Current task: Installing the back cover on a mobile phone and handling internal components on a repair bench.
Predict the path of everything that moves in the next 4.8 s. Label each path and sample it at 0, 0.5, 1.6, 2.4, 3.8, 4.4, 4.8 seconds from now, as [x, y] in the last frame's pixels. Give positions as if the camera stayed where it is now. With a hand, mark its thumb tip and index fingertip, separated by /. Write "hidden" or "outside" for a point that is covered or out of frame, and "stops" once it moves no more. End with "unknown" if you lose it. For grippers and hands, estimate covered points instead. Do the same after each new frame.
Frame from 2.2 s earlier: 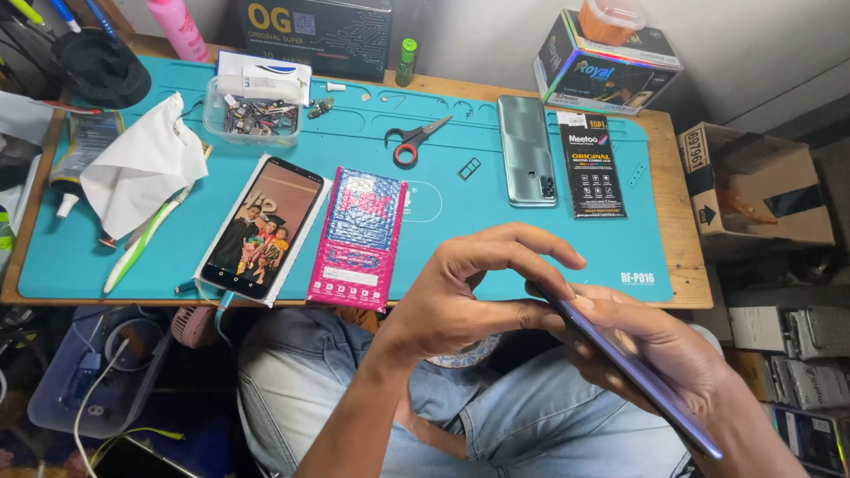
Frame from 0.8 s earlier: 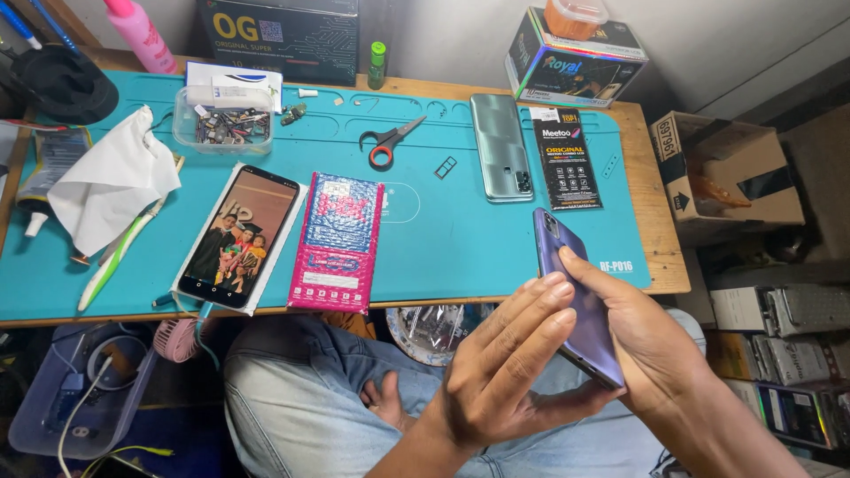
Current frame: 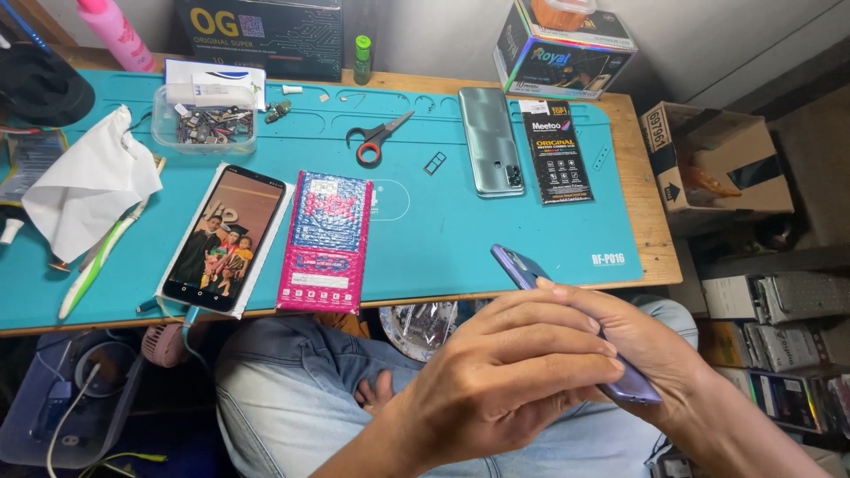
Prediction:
purple smartphone: [576, 323] [581, 350] [577, 253] [577, 223] [620, 196] [624, 178] [646, 200]
left hand: [596, 383]/[618, 367] [592, 368]/[604, 350] [513, 240]/[523, 234] [518, 219]/[518, 190] [522, 167]/[560, 113] [533, 161]/[546, 104] [558, 160]/[570, 133]
right hand: [537, 280]/[533, 302] [548, 322]/[549, 324] [573, 306]/[569, 237] [587, 236]/[596, 217] [683, 300]/[647, 278] [661, 263]/[659, 218] [659, 221]/[666, 187]

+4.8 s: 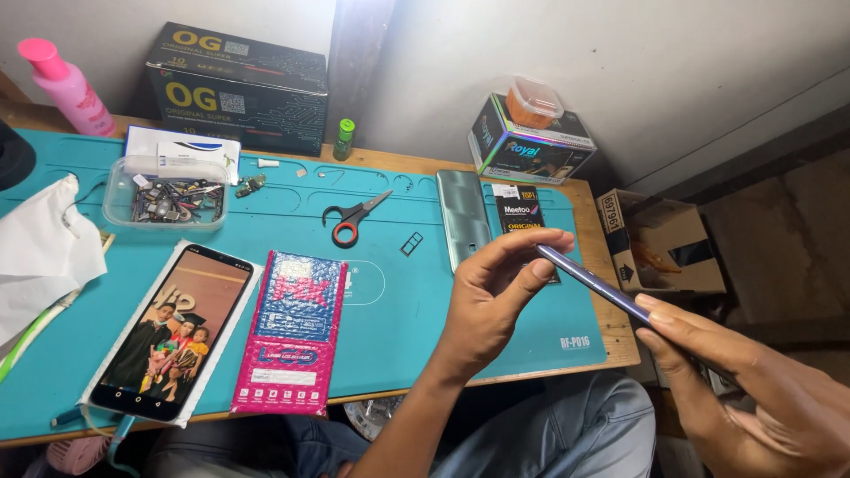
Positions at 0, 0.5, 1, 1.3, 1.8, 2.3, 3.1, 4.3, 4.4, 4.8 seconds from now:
purple smartphone: [635, 313] [637, 311] [631, 330] [640, 330] [623, 337] [616, 353] [600, 314] [601, 327] [601, 328] [608, 337]
left hand: [550, 264]/[560, 238] [557, 282]/[551, 226] [538, 278]/[547, 259] [519, 274]/[540, 246] [559, 309]/[552, 286] [552, 318]/[545, 298] [519, 283]/[549, 249] [583, 316]/[583, 309] [583, 321]/[584, 310] [593, 330]/[597, 320]
right hand: [648, 334]/[653, 303] [653, 326]/[661, 301] [652, 335]/[667, 327] [667, 335]/[668, 324] [653, 344]/[665, 333] [629, 386]/[636, 366] [605, 346]/[621, 322] [616, 365]/[645, 354] [617, 372]/[631, 344] [615, 372]/[632, 344]

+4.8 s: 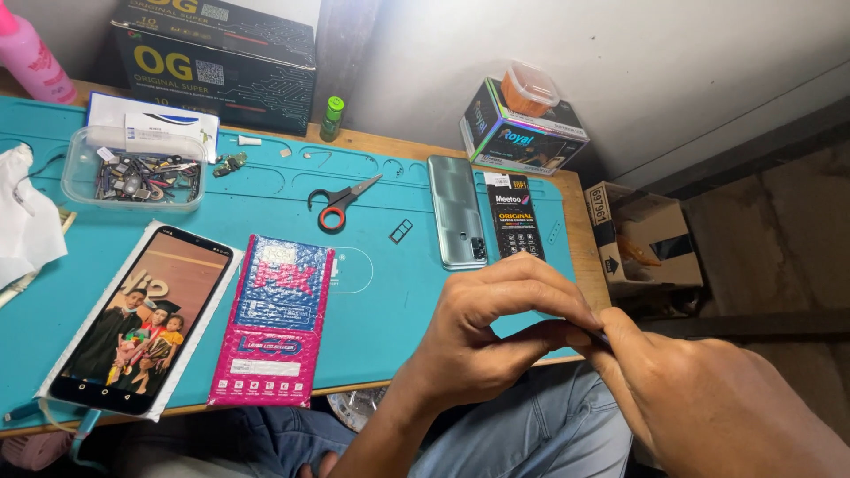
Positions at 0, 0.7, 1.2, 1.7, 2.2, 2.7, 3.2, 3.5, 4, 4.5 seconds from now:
purple smartphone: [598, 337] [562, 348] [570, 350] [564, 349] [565, 331] [572, 321] [602, 310] [593, 310] [602, 354] [616, 367]
left hand: [588, 333]/[593, 324] [542, 297]/[542, 268] [556, 298]/[557, 273] [550, 296]/[550, 271] [537, 300]/[529, 273] [569, 314]/[546, 225] [566, 307]/[562, 312] [564, 311]/[550, 256] [554, 331]/[561, 318] [599, 354]/[614, 343]
right hand: [601, 370]/[618, 341] [572, 320]/[518, 340] [588, 317]/[516, 340] [581, 321]/[516, 335] [581, 362]/[564, 311] [601, 352]/[580, 304] [638, 325]/[622, 288] [620, 341]/[607, 292] [597, 372]/[595, 326] [613, 360]/[620, 342]

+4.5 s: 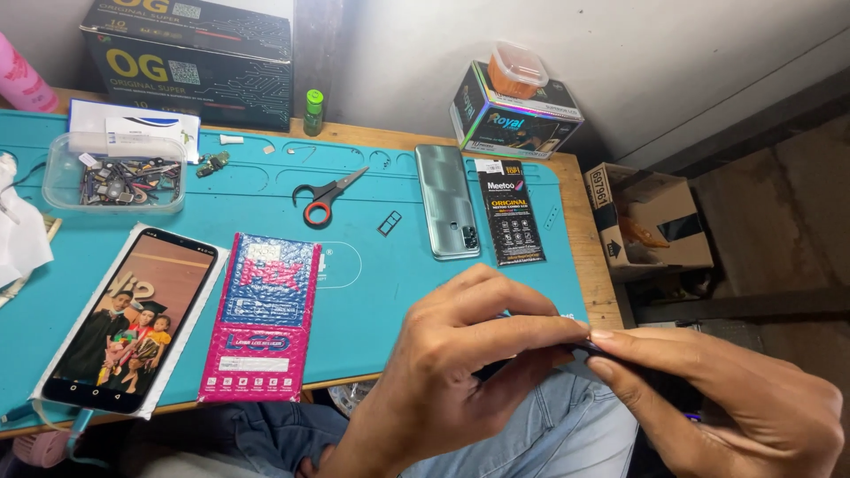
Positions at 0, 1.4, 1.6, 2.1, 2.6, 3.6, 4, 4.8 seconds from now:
purple smartphone: [594, 356] [546, 361] [548, 365] [550, 366] [546, 362] [548, 336] [550, 276] [522, 253]
left hand: [572, 343]/[586, 332] [519, 323]/[517, 305] [535, 329]/[531, 315] [540, 329]/[539, 314] [535, 324]/[531, 307] [507, 311]/[498, 287] [524, 330]/[500, 327] [485, 292]/[491, 288]
right hand: [595, 348]/[601, 330] [572, 355]/[500, 324] [566, 334]/[505, 380] [554, 327]/[523, 391] [557, 333]/[513, 393] [618, 281]/[526, 311] [587, 239]/[578, 215] [527, 226]/[539, 202]

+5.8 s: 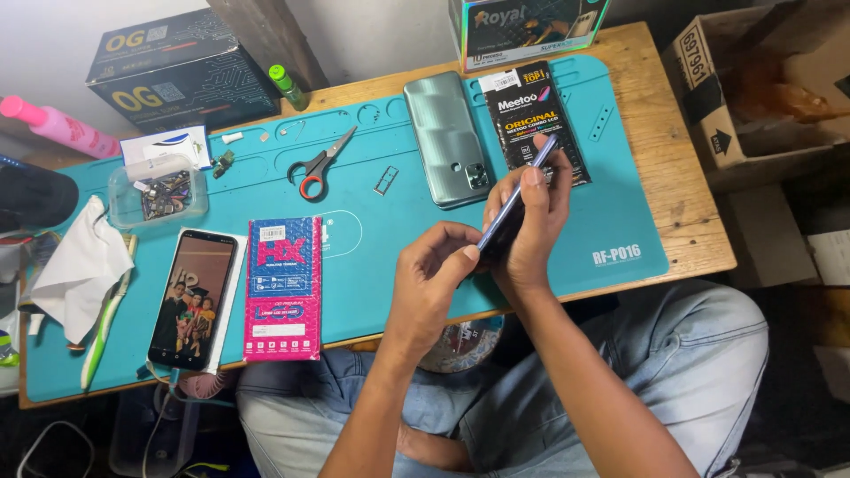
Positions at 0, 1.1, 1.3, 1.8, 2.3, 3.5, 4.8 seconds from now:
purple smartphone: [513, 203] [516, 210] [516, 210] [518, 210] [515, 212] [480, 196] [455, 317]
left hand: [479, 246]/[486, 241] [483, 249]/[491, 244] [482, 250]/[488, 244] [488, 244]/[489, 247] [487, 243]/[486, 248] [522, 433]/[488, 442] [414, 318]/[419, 297]
right hand: [534, 164]/[537, 143] [531, 171]/[539, 148] [533, 174]/[540, 149] [532, 176]/[544, 148] [529, 177]/[542, 150] [524, 169]/[528, 176] [458, 307]/[432, 257]

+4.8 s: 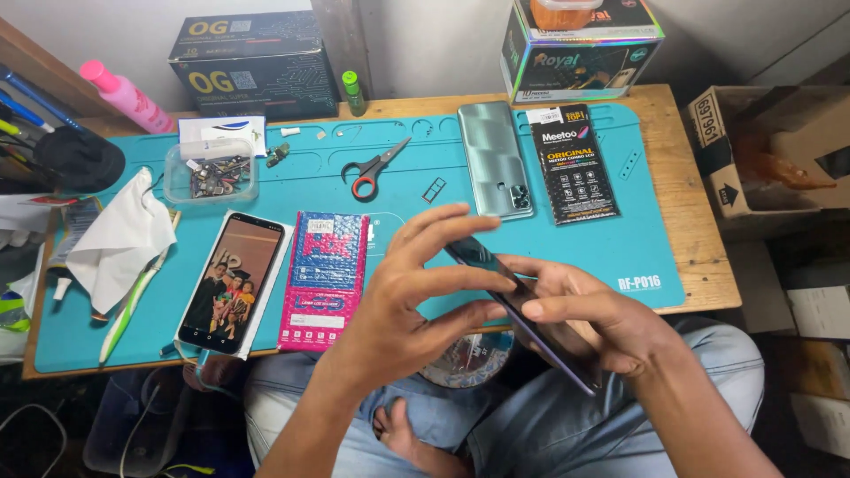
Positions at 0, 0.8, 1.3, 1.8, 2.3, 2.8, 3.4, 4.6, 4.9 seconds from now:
purple smartphone: [526, 313] [524, 286] [512, 294] [512, 295] [514, 300] [521, 301] [503, 265] stops
left hand: [500, 307]/[511, 286] [466, 264]/[446, 200] [477, 262]/[488, 236] [481, 262]/[491, 235] [485, 267]/[497, 244] [494, 268]/[502, 254] [475, 231]/[479, 207] [462, 238]/[469, 205] [460, 238]/[473, 206]
right hand: [525, 305]/[487, 262] [519, 297]/[497, 252] [548, 273]/[476, 289] [539, 283]/[486, 289] [544, 275]/[478, 282] [552, 266]/[482, 273] [529, 228]/[476, 254] [527, 219]/[472, 237] [527, 225]/[472, 246]

